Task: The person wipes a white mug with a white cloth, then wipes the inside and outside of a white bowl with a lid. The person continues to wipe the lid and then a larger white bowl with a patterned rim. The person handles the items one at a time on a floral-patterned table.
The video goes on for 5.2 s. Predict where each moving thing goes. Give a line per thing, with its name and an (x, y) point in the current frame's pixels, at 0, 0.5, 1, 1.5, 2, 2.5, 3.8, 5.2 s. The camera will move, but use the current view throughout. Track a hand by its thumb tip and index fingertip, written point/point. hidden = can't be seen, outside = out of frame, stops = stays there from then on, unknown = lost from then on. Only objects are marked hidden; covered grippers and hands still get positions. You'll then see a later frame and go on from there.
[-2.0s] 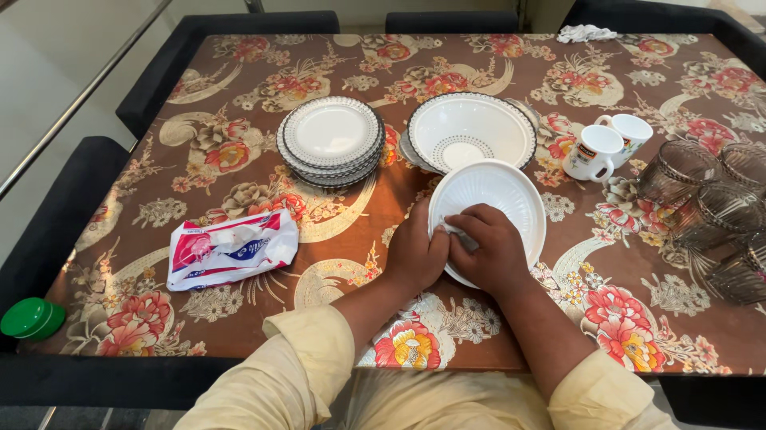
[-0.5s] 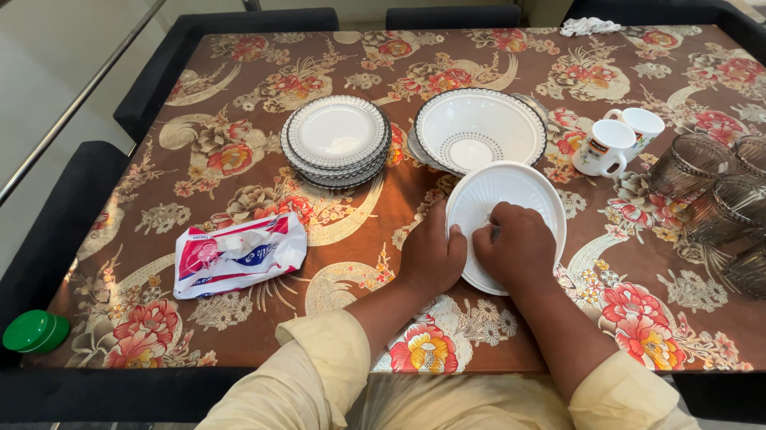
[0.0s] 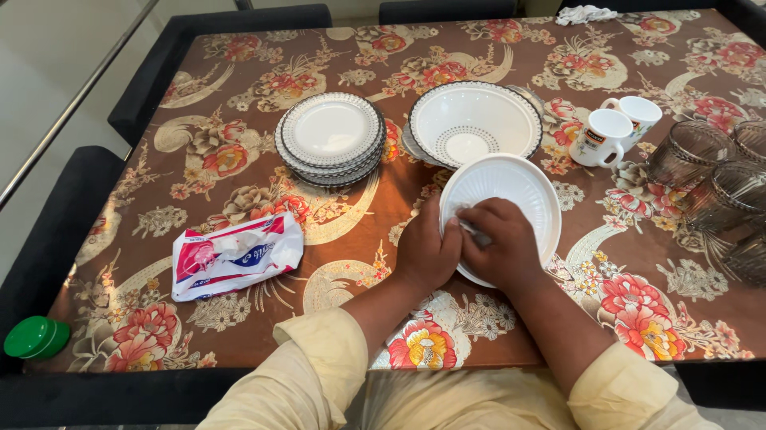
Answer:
white wipe cloth: (462, 217) (457, 182) (508, 159) (504, 159) (453, 190) (513, 163) (451, 221) (492, 184)
left hand: (455, 219)/(443, 193) (449, 212)/(450, 192) (451, 214)/(451, 200) (463, 225)/(451, 198) (459, 222)/(455, 198) (458, 225)/(458, 197) (439, 206)/(429, 187) (459, 232)/(441, 180)
right hand: (462, 230)/(462, 213) (464, 234)/(458, 189) (485, 213)/(510, 169) (495, 197)/(517, 152) (468, 217)/(456, 178) (504, 197)/(523, 156) (460, 240)/(453, 227) (497, 211)/(493, 189)

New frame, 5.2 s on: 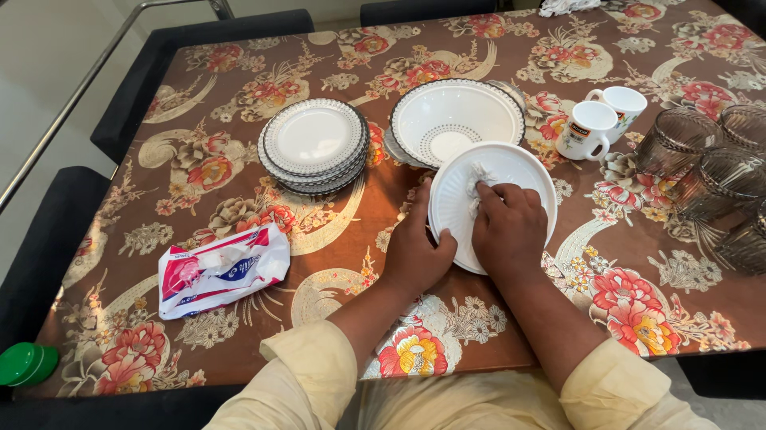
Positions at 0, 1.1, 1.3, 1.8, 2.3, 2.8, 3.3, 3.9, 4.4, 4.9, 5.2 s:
white round lid with patterned top and knob: (492, 209) (483, 211) (481, 212) (485, 211) (495, 210) (495, 207) (498, 208) (501, 211) (473, 208) (477, 217) (479, 214)
white wipe cloth: (476, 182) (440, 201) (444, 201) (488, 184) (437, 194) (427, 221) (439, 212) (461, 193) (436, 240) (468, 197) (485, 190)
left hand: (445, 232)/(425, 179) (430, 212)/(414, 182) (431, 213)/(409, 180) (430, 229)/(418, 182) (433, 216)/(427, 188) (426, 226)/(424, 186) (431, 225)/(424, 184) (451, 234)/(434, 188) (415, 202)/(408, 175) (429, 222)/(418, 193) (435, 223)/(432, 206)
right hand: (482, 209)/(478, 186) (445, 229)/(437, 208) (456, 221)/(445, 209) (486, 203)/(492, 180) (447, 230)/(438, 197) (440, 248)/(435, 231) (447, 226)/(445, 211) (464, 215)/(465, 183) (441, 249)/(439, 238) (461, 223)/(485, 182) (472, 217)/(510, 175)

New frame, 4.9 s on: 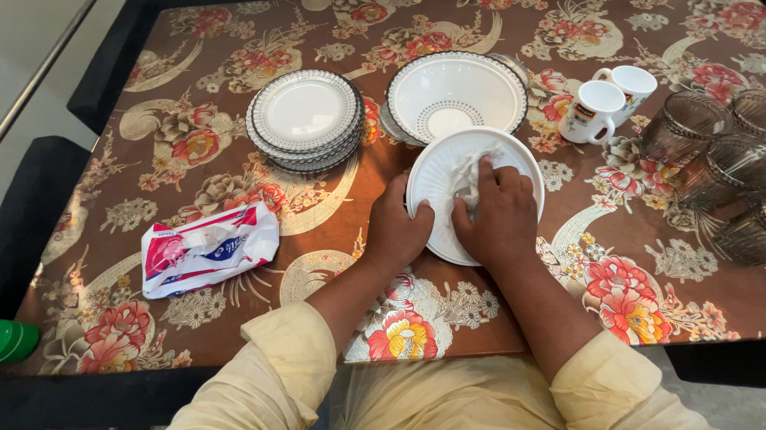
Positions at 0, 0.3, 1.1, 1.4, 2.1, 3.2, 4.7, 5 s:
white wipe cloth: (467, 174) (485, 167) (431, 198) (458, 189) (427, 182) (426, 236) (431, 143) (471, 128)
left hand: (425, 201)/(414, 170) (431, 202)/(428, 184) (410, 177)/(406, 160) (413, 176)/(409, 163) (416, 177)/(410, 158) (402, 172)/(412, 163) (421, 187)/(415, 179) (421, 185)/(417, 178)
right hand: (458, 202)/(485, 159) (470, 195)/(511, 151) (433, 218)/(432, 199) (466, 192)/(468, 184) (440, 209)/(434, 170) (424, 246)/(427, 233) (447, 150)/(434, 140) (479, 138)/(471, 129)

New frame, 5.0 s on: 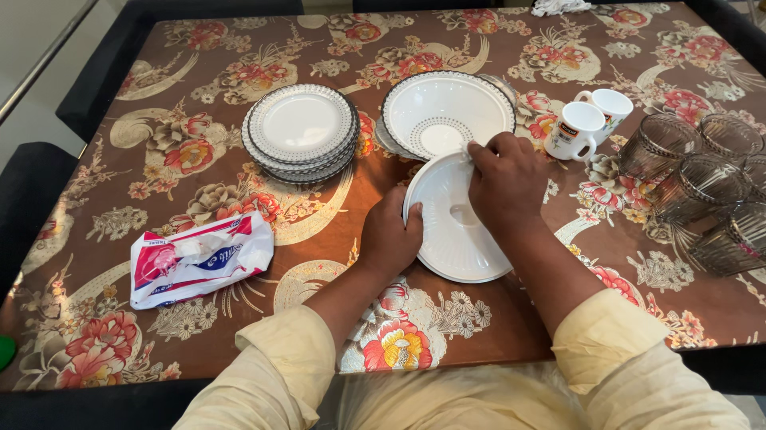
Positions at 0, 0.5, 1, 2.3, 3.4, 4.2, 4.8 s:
white round lid with patterned top and knob: (467, 216) (472, 213) (468, 215) (465, 204) (450, 212) (443, 199) (441, 205)
white wipe cloth: (468, 152) (424, 159) hidden (508, 154) (483, 153) (483, 154) (482, 167)
left hand: (419, 205)/(414, 198) (418, 205)/(412, 189) (413, 204)/(411, 188) (421, 211)/(412, 187) (404, 197)/(404, 190) (410, 194)/(401, 190) (400, 193)/(402, 188)
right hand: (475, 161)/(467, 152) (430, 180)/(422, 158) (422, 196)/(409, 172) (511, 169)/(514, 153) (487, 169)/(485, 149) (491, 175)/(487, 149) (483, 177)/(485, 168)

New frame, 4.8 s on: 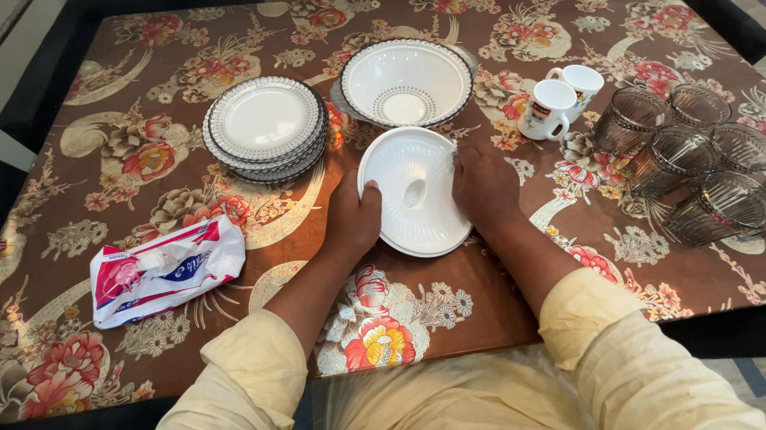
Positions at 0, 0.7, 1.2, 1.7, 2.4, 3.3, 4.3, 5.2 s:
white round lid with patterned top and knob: (415, 192) (416, 190) (417, 183) (415, 183) (416, 184) (451, 179) (440, 218) (439, 218)
white wipe cloth: (455, 150) (470, 173) (461, 149) (468, 162) (476, 192) (501, 199) (481, 179) (471, 177)
left hand: (372, 182)/(375, 177) (374, 182)/(372, 175) (378, 184)/(374, 178) (375, 185)/(370, 182) (372, 188)/(368, 184) (393, 206)/(397, 181) (372, 230)/(386, 187) (381, 229)/(395, 190)
right hand: (456, 161)/(458, 151) (475, 187)/(478, 186) (467, 160)/(468, 146) (470, 172)/(474, 162) (469, 196)/(478, 194) (511, 166)/(498, 158) (483, 188)/(484, 177) (475, 187)/(474, 174)

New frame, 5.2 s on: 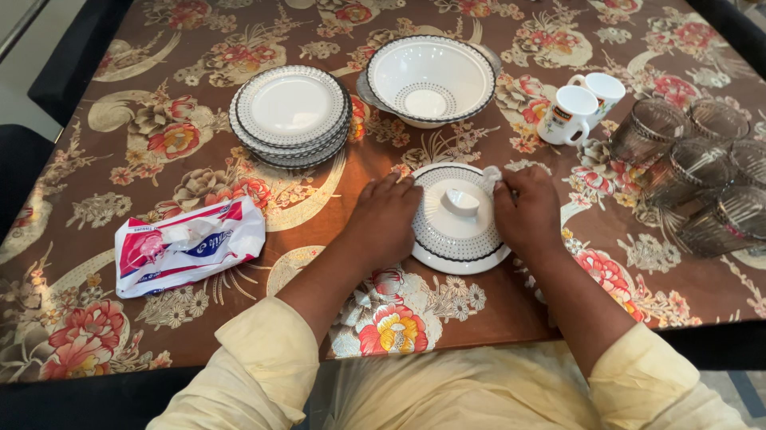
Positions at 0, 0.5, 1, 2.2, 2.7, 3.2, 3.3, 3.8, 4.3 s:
white wipe cloth: (493, 178) (517, 170) (548, 176) (460, 194) (452, 191) (456, 196) (455, 197) (462, 198) (468, 199)
left hand: (403, 224)/(418, 187) (454, 247)/(426, 189) (456, 279)/(427, 187) stops
right hand: (497, 188)/(496, 175) (524, 169)/(530, 162) (554, 165)/(559, 161) (462, 187)/(468, 187) (453, 184)/(459, 183) (456, 185)/(458, 186) (454, 185)/(457, 185) (455, 183)/(460, 186) (463, 186)/(467, 191)

